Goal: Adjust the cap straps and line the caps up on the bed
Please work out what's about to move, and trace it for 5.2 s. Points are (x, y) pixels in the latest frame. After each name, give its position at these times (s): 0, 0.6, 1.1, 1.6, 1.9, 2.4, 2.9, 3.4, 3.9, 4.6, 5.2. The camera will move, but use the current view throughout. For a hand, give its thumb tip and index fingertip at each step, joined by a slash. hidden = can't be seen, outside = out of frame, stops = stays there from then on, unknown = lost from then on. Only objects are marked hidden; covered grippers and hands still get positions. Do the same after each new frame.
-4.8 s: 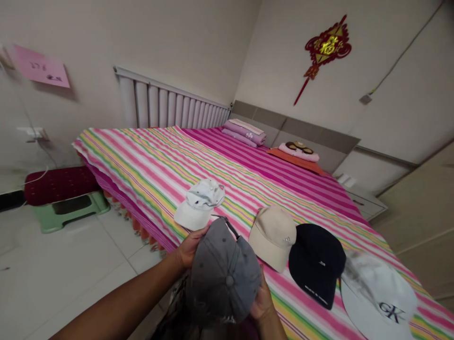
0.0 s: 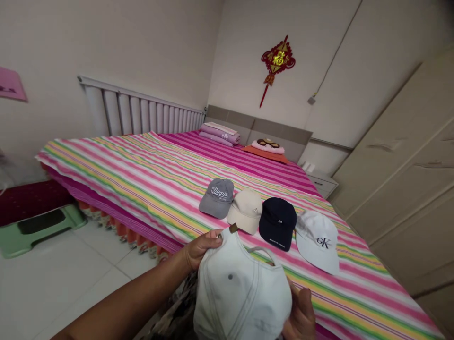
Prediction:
white cap with polo pony logo: (240, 291) (230, 297) (221, 298) (221, 302) (218, 305) (218, 307) (221, 309) (222, 311) (224, 311) (224, 314) (223, 315)
left hand: (221, 244)/(233, 241) (227, 253)/(232, 250) (229, 253)/(230, 256) (230, 251)/(228, 256) (233, 256)/(232, 261) (231, 259)/(232, 262) (236, 263)/(237, 266) (241, 264)/(243, 267) (245, 265)/(243, 269) (242, 280)/(243, 258) (234, 271)/(244, 262)
right hand: (305, 286)/(279, 275) (291, 283)/(281, 284) unknown

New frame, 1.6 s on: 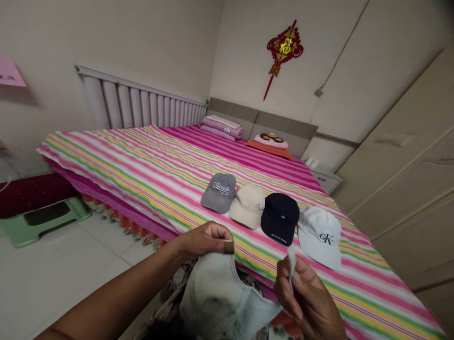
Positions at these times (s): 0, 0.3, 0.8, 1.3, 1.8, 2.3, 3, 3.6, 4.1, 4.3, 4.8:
white cap with polo pony logo: (223, 297) (221, 301) (220, 303) (223, 304) (225, 306) (226, 307) (226, 309) (225, 310) stops
left hand: (232, 246)/(231, 251) (235, 252)/(235, 257) (234, 254)/(235, 257) (239, 259)/(240, 262) (245, 260)/(245, 263) (248, 261)/(246, 265) (245, 276)/(246, 254) (237, 267)/(247, 257) (241, 268)/(245, 260) (227, 263)/(244, 257) (246, 272)/(246, 259)
right hand: (290, 269)/(284, 275) (257, 262)/(260, 277) (250, 262)/(255, 279) (247, 263)/(245, 279) (250, 263)/(251, 280) (253, 262)/(252, 278) (259, 258)/(261, 273) (259, 257)/(260, 274) (257, 256)/(257, 272) (258, 256)/(257, 270) (251, 258)/(254, 270)

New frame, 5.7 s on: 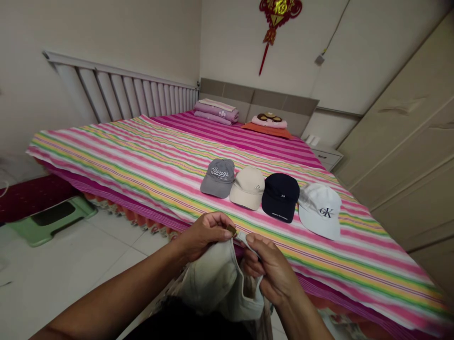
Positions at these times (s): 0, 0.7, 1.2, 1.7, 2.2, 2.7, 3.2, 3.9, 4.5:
white cap with polo pony logo: (219, 280) (215, 278) (215, 280) (213, 282) (213, 284) (213, 284) (214, 283) (215, 279) (214, 271)
left hand: (232, 237)/(231, 228) (228, 236)/(231, 227) (231, 244)/(232, 231) (234, 245)/(234, 234) (233, 247)/(232, 236) (233, 247)/(233, 238) (233, 245)/(233, 235) (231, 240)/(232, 230) (226, 222)/(227, 216)
right hand: (247, 234)/(249, 247) (239, 237)/(243, 250) (241, 237)/(245, 251) (239, 238)/(243, 253) (236, 243)/(240, 252) (236, 247)/(241, 258) (235, 243)/(239, 254) (237, 241)/(235, 252) (230, 262)/(228, 253)

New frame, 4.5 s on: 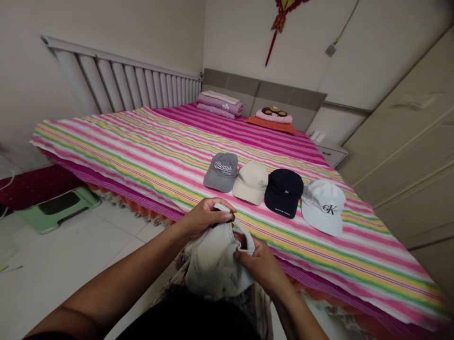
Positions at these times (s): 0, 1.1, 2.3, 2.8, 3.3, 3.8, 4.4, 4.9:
white cap with polo pony logo: (219, 263) (228, 272) (230, 275) stops
left hand: (232, 215)/(232, 210) (240, 216)/(239, 214) (246, 223)/(245, 215) (243, 217)/(238, 220) (245, 230)/(242, 220) (244, 236)/(243, 223) (246, 226)/(241, 221) (243, 223)/(236, 228)
right hand: (235, 255)/(233, 246) (255, 227)/(256, 242) (243, 230)/(246, 224) (244, 232)/(243, 229) (249, 228)/(251, 241) (249, 224)/(253, 233) (243, 237)/(242, 223) (245, 236)/(242, 233)

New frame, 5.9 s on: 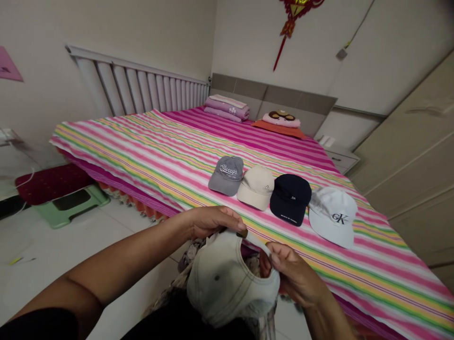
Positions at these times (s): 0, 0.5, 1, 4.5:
white cap with polo pony logo: (231, 280) (228, 281) (228, 281) (231, 260)
left hand: (247, 229)/(246, 233) (239, 230)/(240, 234) (236, 230)/(237, 234) unknown
right hand: (272, 252)/(267, 266) (271, 247)/(272, 259) (270, 247)/(270, 258) (239, 244)/(232, 241)

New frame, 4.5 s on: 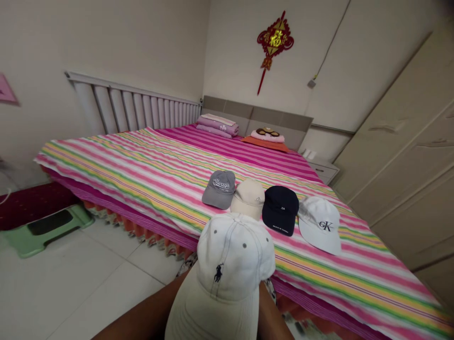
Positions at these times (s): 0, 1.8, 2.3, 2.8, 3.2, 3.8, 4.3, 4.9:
white cap with polo pony logo: (227, 276) hidden (228, 260) (220, 247) (223, 247) (218, 251) (213, 249) (205, 260)

